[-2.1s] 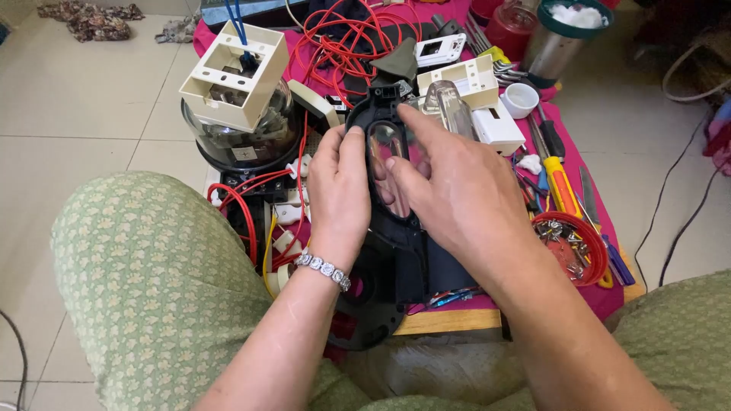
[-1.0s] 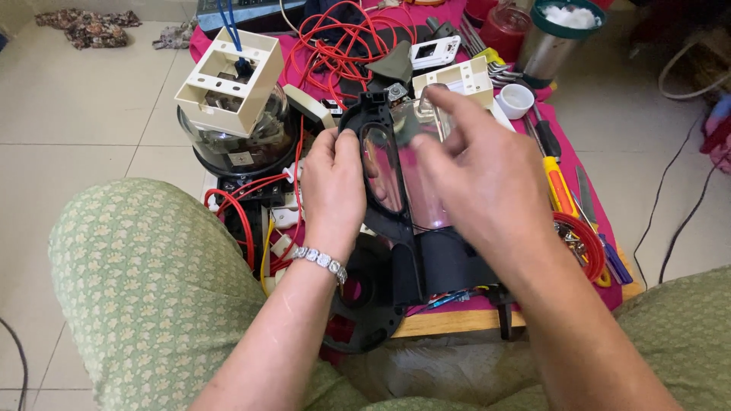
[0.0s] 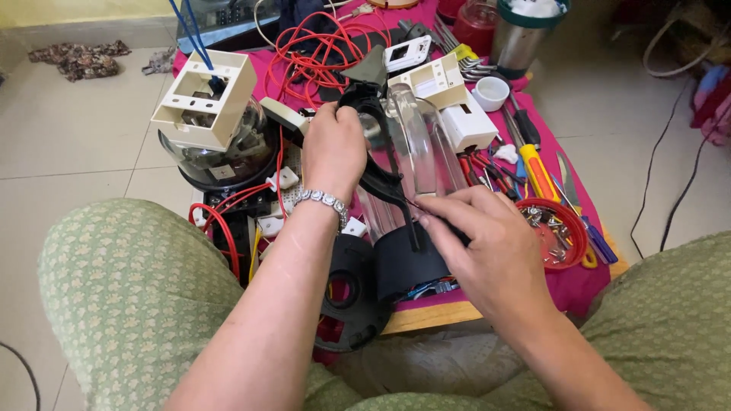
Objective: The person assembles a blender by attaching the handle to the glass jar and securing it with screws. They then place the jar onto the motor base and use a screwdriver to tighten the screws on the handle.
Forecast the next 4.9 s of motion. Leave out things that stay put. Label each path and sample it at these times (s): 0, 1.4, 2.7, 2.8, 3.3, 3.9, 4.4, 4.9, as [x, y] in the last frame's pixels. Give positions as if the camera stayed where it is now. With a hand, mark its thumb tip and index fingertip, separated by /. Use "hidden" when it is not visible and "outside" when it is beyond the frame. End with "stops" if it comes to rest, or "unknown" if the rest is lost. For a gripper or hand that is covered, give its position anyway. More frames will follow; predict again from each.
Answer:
black plastic handle half: [371, 169] [366, 169] [365, 170] [359, 167] [353, 163] [369, 166] [386, 166] [404, 169]
left hand: [339, 112]/[350, 112] [335, 113]/[339, 107] [329, 109]/[348, 109] [331, 109]/[342, 96] [340, 146]/[347, 96] [347, 132]/[343, 107] [363, 120]/[355, 103] [384, 106]/[371, 101]
right hand: [425, 223]/[419, 200] [393, 184]/[391, 166] [390, 192]/[388, 183] [392, 194]/[392, 188] [394, 202]/[392, 188] [446, 208]/[443, 185] [420, 220]/[427, 199] [421, 217]/[430, 172]

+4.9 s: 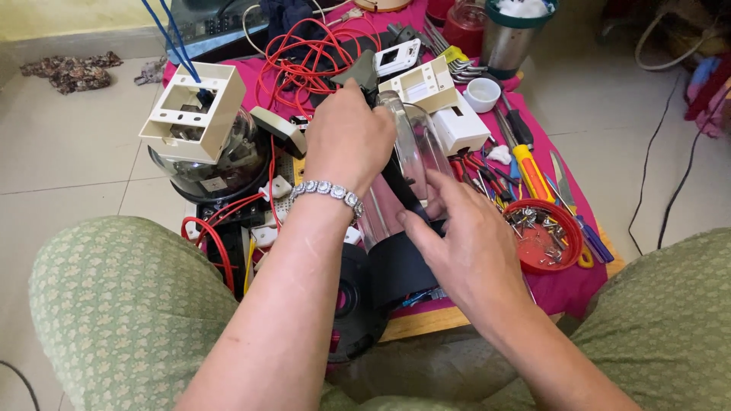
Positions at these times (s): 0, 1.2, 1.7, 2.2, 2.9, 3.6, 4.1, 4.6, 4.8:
glass blender jar with black base: [409, 201] [409, 196] [404, 197] [413, 204] [406, 202] [407, 201] [424, 199] [419, 195] [415, 194]
black plastic handle half: [394, 174] [405, 164] [405, 170] [412, 177] [412, 174] [412, 173] [410, 177] [401, 175] [401, 178]
left hand: [373, 112]/[360, 107] [393, 104]/[387, 119] [409, 105]/[358, 88] [412, 113]/[367, 89] [415, 107]/[361, 86] [413, 109]/[390, 94] [416, 112]/[376, 96] [404, 112]/[366, 100] [402, 114]/[360, 102]
right hand: [411, 221]/[420, 176] [408, 219]/[427, 175] [429, 212]/[428, 175] [472, 255]/[438, 236] [420, 213]/[426, 195] [413, 210]/[422, 190] [438, 183]/[433, 177] [476, 223]/[485, 222] [476, 222]/[483, 223]

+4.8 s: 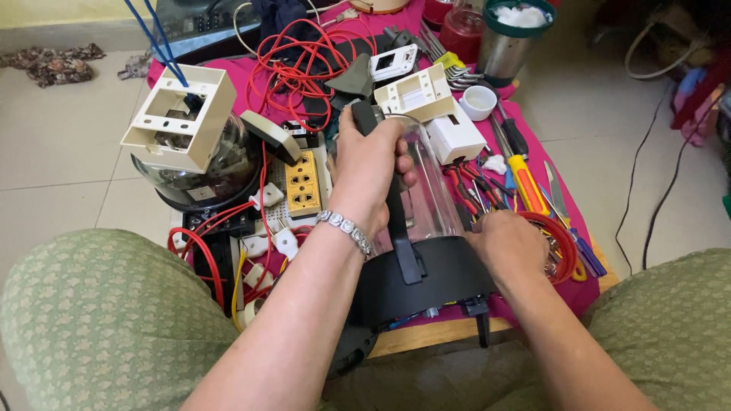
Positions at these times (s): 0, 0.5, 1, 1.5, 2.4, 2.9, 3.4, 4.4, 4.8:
black plastic handle half: [394, 194] [395, 194] [392, 191] [392, 197] [405, 197] [404, 196] [403, 187] stops
black plastic handle half: [480, 311] [486, 179] [507, 153] [443, 173] [445, 177] [423, 183] [421, 182] [419, 180] [421, 186]
left hand: [396, 130]/[353, 113] [395, 124]/[355, 103] [368, 96]/[358, 115] [380, 115]/[363, 113] [395, 118]/[360, 118] [385, 100]/[357, 111] [371, 101]/[353, 110] [375, 101]/[358, 109] [377, 102]/[360, 111]
right hand: [469, 236]/[476, 236] [523, 166]/[532, 163] [455, 118]/[461, 117] [417, 134]/[412, 136] [433, 137]/[431, 127] [421, 137]/[416, 126] [419, 137]/[409, 132] [427, 151]/[400, 130] [447, 221]/[438, 207]

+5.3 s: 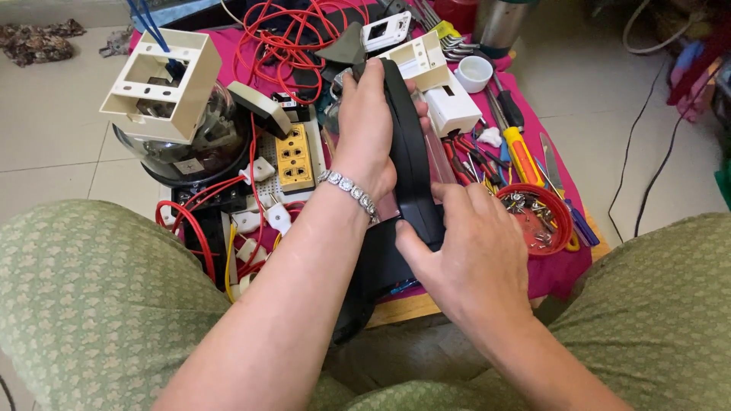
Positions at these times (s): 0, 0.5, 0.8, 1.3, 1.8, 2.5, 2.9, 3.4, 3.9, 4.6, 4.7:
glass blender jar with black base: [400, 188] [397, 187] [395, 186] [398, 186] [396, 186] [398, 186] [392, 183] [398, 178] [385, 100] [408, 128] [409, 137]
black plastic handle half: [402, 152] [401, 150] [400, 148] [400, 143] [388, 141] [390, 139] [394, 134] [389, 131] [369, 102] [387, 154] [384, 166]
black plastic handle half: [418, 151] [416, 149] [415, 146] [416, 142] [406, 138] [406, 137] [412, 130] [408, 127] [389, 103] [411, 155] [407, 166]
left hand: [371, 63]/[378, 69] [369, 63]/[380, 70] [370, 63]/[360, 59] [374, 59]/[353, 65] [346, 47]/[390, 67] [354, 51]/[389, 68] [351, 33]/[367, 66] [392, 40]/[368, 45] [379, 59]/outside [454, 191]/[356, 75] [455, 199]/[335, 100]
right hand: [406, 227]/[439, 194] [390, 216]/[443, 199] [385, 196]/[432, 180] [388, 189]/[425, 140] [380, 174]/[418, 158] [376, 172]/[413, 155] [380, 171]/[415, 148] [369, 171]/[399, 155] [359, 183]/[379, 134] [393, 228]/[401, 193] [394, 234]/[404, 180]

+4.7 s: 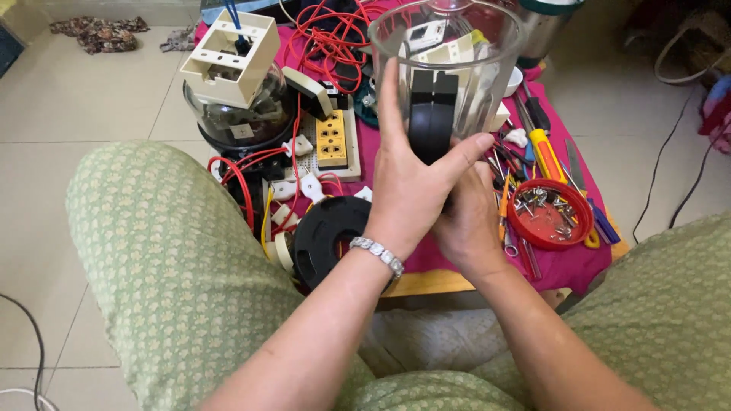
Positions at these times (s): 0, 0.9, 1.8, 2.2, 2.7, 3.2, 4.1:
glass blender jar with black base: [445, 103] [448, 117] [436, 105] [436, 106] [440, 106] [441, 108] [448, 114]
black plastic handle half: [421, 128] [406, 133] [363, 113] [357, 111] [353, 106] stops
black plastic handle half: [442, 129] [426, 134] [385, 121] stops
left hand: [485, 148]/[389, 62] [441, 105]/[400, 107] [403, 96]/[362, 90] [396, 94]/[361, 98] [393, 111]/[352, 77] [395, 99]/[374, 89] [391, 103]/[366, 75]
right hand: [422, 200]/[435, 149] [395, 204]/[411, 168] [368, 189]/[380, 166] [371, 190]/[377, 165] [379, 185]/[375, 148] [380, 187]/[378, 152] [385, 187]/[382, 151]

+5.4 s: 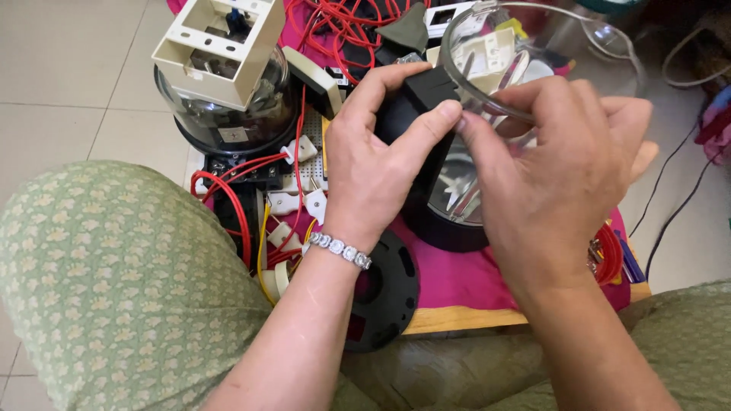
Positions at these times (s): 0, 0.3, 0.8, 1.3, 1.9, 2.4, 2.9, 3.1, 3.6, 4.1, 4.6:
glass blender jar with black base: [503, 131] [502, 132] [498, 138] [515, 162] [514, 174] stops
black plastic handle half: [394, 116] [393, 115] [394, 115] [398, 129] [396, 134] stops
black plastic handle half: [423, 143] [422, 141] [424, 142] [428, 151] stops
small metal screw: hidden hidden hidden hidden hidden hidden hidden hidden hidden [571, 264] [577, 237]
left hand: [448, 114]/[426, 75] [445, 116]/[422, 74] [432, 109]/[423, 60] [425, 115]/[423, 71] [427, 129]/[421, 83] [430, 126]/[422, 80] [430, 128]/[422, 84] [430, 129]/[422, 85] [429, 126]/[416, 79] [429, 125]/[416, 81] [428, 127]/[424, 82]
right hand: [466, 117]/[498, 101] [465, 115]/[500, 101] [457, 107]/[499, 99] [619, 233]/[618, 226] [607, 261]/[613, 271] [613, 263]/[624, 267] [601, 266]/[614, 268] [602, 265]/[618, 267] [590, 269]/[600, 268] [576, 269]/[587, 267] [590, 237]/[594, 256]

